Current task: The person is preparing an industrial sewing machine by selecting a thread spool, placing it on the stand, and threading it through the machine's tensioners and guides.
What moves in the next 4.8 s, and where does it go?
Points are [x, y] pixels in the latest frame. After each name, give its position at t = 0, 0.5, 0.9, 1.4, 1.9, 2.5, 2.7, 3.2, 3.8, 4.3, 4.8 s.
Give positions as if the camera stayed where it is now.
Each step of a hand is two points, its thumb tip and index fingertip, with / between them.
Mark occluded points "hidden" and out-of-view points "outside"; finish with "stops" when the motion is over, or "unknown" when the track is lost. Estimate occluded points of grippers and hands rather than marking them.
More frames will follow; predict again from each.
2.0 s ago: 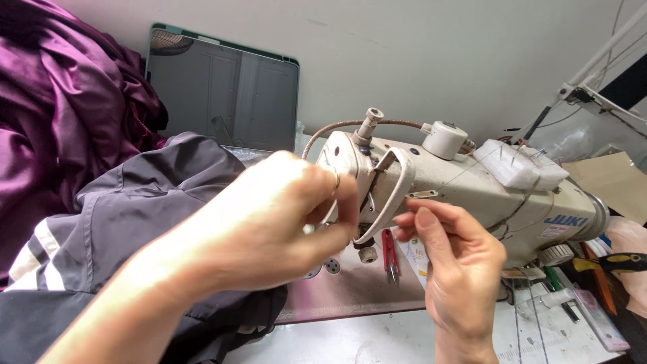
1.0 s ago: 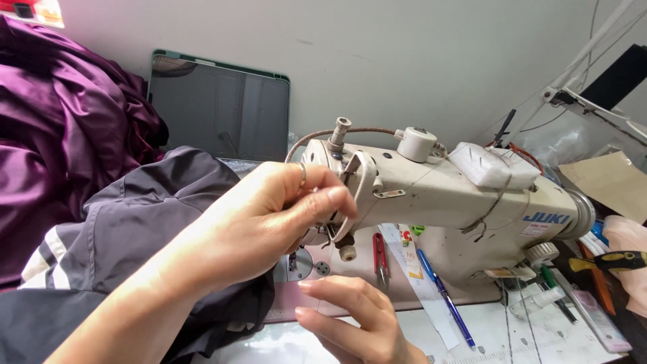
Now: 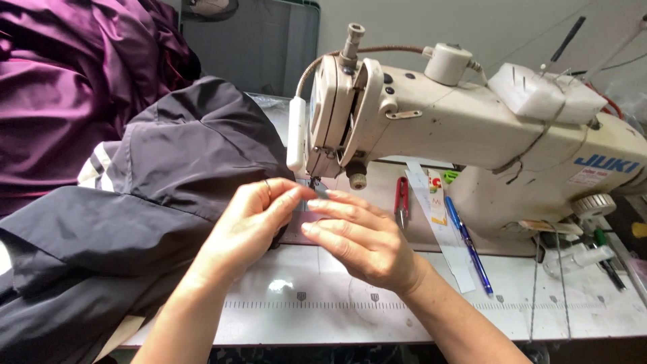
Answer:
small metal bobbin: hidden hidden hidden hidden hidden hidden hidden [265, 222] [299, 243] [306, 247] [307, 246]
metal bobbin case: hidden hidden hidden hidden hidden hidden hidden hidden [300, 263] [309, 268] [326, 272]
thin dark sewing thread: [308, 207] [305, 199] [309, 220] [322, 203] [332, 204] [322, 207] [320, 188] [309, 228] hidden hidden hidden
left hand: [293, 186]/[313, 198] [288, 189]/[312, 188] [306, 191]/[325, 186] [318, 165]/[317, 176] [334, 174]/[313, 193] [307, 196]/[295, 213] [296, 176]/[288, 191] [280, 179]/[293, 196] [291, 211]/[320, 205] [293, 214]/[330, 211] [338, 232]/[339, 214]
right hand: [317, 238]/[303, 236] [313, 225]/[297, 226] [306, 285]/[292, 276] [340, 252]/[328, 247] [350, 235]/[343, 232] [339, 242]/[332, 232] [348, 200]/[339, 198] [321, 254]/[314, 257] [334, 260]/[326, 254] [322, 283]/[307, 258] [327, 285]/[334, 284]

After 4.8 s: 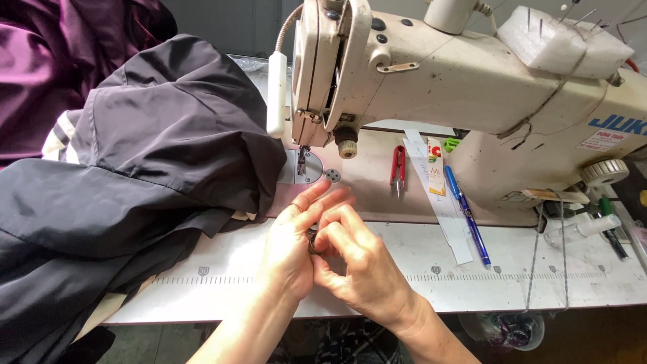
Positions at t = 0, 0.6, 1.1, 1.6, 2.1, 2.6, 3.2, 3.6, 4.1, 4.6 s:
small metal bobbin: [296, 215] [297, 213] [337, 212] [364, 207] [383, 201] [368, 220] [340, 216] [338, 210] hidden hidden
metal bobbin case: [312, 241] [346, 237] [346, 237] [346, 237] [343, 235] [334, 226] [334, 212] [335, 210] [320, 211] [324, 216]
left hand: [327, 200]/[329, 182] [277, 175]/[313, 174] [314, 186]/[339, 181] [333, 207]/[341, 203] [354, 240]/[346, 216] [349, 234]/[343, 226] [327, 215]/[341, 192] [331, 223]/[340, 195] [320, 216]/[326, 191] [325, 217]/[341, 199]
right hand: [315, 254]/[322, 253] [333, 239]/[341, 222] [339, 222]/[328, 207] [369, 218]/[357, 205] [383, 210]/[379, 194] [366, 233]/[369, 217] [342, 226]/[350, 219] [338, 219]/[349, 212] [343, 216]/[342, 212] [332, 205]/[337, 210]

